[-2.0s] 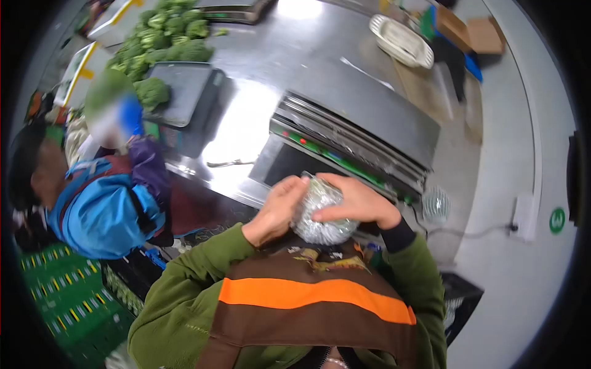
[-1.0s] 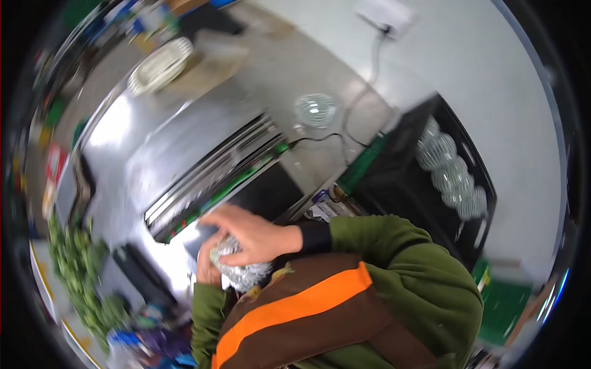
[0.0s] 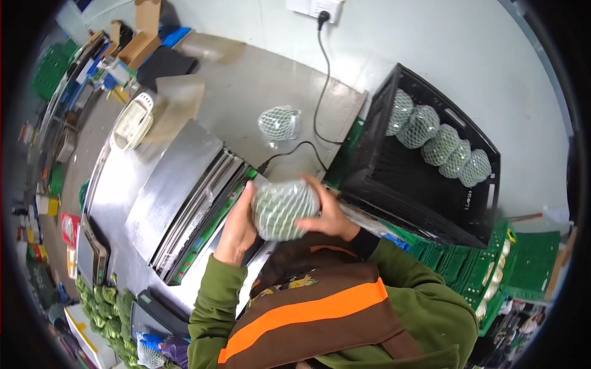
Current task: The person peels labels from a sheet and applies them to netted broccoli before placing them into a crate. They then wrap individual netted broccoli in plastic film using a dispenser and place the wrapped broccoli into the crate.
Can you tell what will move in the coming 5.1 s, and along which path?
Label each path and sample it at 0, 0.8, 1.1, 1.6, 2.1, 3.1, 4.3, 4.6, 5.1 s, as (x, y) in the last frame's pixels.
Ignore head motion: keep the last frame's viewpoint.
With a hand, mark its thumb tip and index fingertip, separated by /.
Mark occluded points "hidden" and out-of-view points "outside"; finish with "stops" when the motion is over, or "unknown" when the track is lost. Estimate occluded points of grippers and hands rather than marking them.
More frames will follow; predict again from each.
netted broccoli head: (284, 210) (235, 125) (240, 123) stops
netted broccoli head: hidden (149, 347) (149, 347) (149, 347) (149, 347) (136, 266) (154, 208) (154, 208) (177, 230)
clear plastic wrapping film: hidden hidden hidden hidden hidden hidden (149, 262) (140, 214) (165, 244)
left hand: (252, 187)/(270, 186) (172, 243)/(172, 238) (169, 244)/(170, 240) (166, 277)/(166, 272) (159, 326)/(159, 325) (118, 283)/(115, 280) (133, 291)/(133, 290) (110, 222)/(109, 218) (165, 257)/(153, 236)
right hand: (298, 223)/(302, 175) (230, 132)/(234, 106) (208, 119)/(205, 106) (157, 234)/(155, 231) (139, 303)/(140, 302) (109, 266)/(110, 252) (167, 212)/(169, 209) (138, 170)/(132, 163) (177, 236)/(155, 215)

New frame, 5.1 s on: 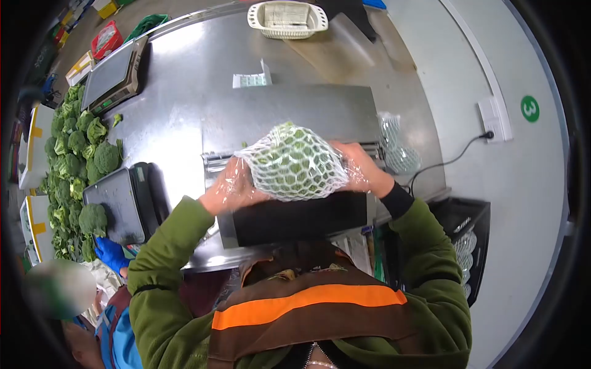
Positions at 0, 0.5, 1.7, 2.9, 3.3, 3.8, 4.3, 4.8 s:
netted broccoli head: (294, 163) (302, 254) (281, 274) (473, 260) (446, 258) (434, 252) (439, 253) hidden
clear plastic wrapping film: (294, 173) (303, 235) hidden hidden hidden hidden hidden hidden
left hand: (276, 184)/(275, 149) (260, 270)/(273, 270) (281, 264)/(290, 259) (464, 284)/(483, 251) (446, 276)/(460, 257) (435, 267)/(444, 250) (446, 244)/(448, 239) (316, 231)/(313, 227)
right hand: (322, 182)/(315, 140) (354, 249)/(339, 253) (319, 267)/(311, 261) (485, 270)/(477, 254) (453, 256)/(441, 250) (442, 251)/(425, 248) (451, 264)/(448, 257) (365, 246)/(361, 238)

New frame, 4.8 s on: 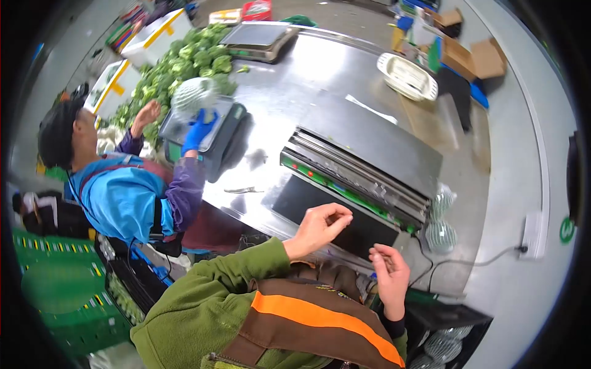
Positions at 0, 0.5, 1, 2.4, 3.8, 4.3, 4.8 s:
netted broccoli head: (195, 99) (195, 99) (255, 131) (367, 117) (342, 230) (346, 227) (316, 236)
clear plastic wrapping film: hidden hidden hidden (346, 152) (337, 219) (363, 207) hidden
left hand: (347, 217)/(347, 214) (243, 109)/(236, 103) (237, 139)/(244, 142) (290, 120)/(288, 122) (295, 211)/(294, 217) (323, 222)/(324, 217) (327, 209)/(329, 207)
right hand: (376, 256)/(377, 247) (286, 112)/(293, 94) (259, 142)/(266, 129) (402, 175)/(403, 173) (365, 245)/(365, 251) (366, 223)/(369, 225) (338, 252)/(363, 253)

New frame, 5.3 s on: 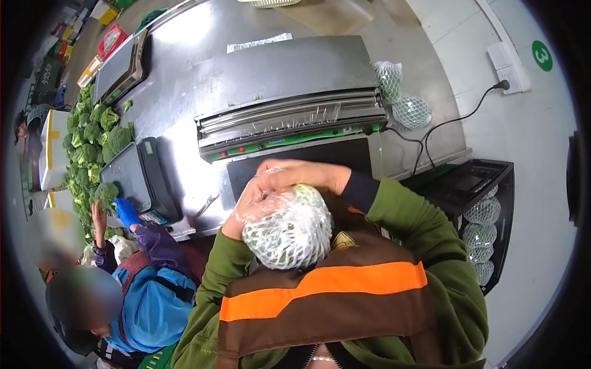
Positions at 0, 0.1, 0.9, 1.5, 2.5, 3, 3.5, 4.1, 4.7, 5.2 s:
netted broccoli head: (289, 228) (284, 227) (289, 236) (357, 182) (407, 111) stops
left hand: (286, 201)/(289, 187) (281, 197)/(279, 191) (288, 188)/(291, 209) (347, 147)/(369, 170) (256, 173)/(263, 171) (239, 163)/(247, 162) (224, 141)/(232, 140) (227, 148)/(236, 150) (208, 142)/(216, 142) (181, 151)/(188, 149)
right hand: (266, 182)/(260, 185) (276, 176)/(267, 189) (324, 259)/(286, 216) (392, 189)/(385, 164) (426, 99)/(440, 98) (319, 91)/(318, 86) (309, 80)/(308, 74) (300, 86)/(299, 81) (296, 92)/(296, 87) (284, 95)/(283, 92)

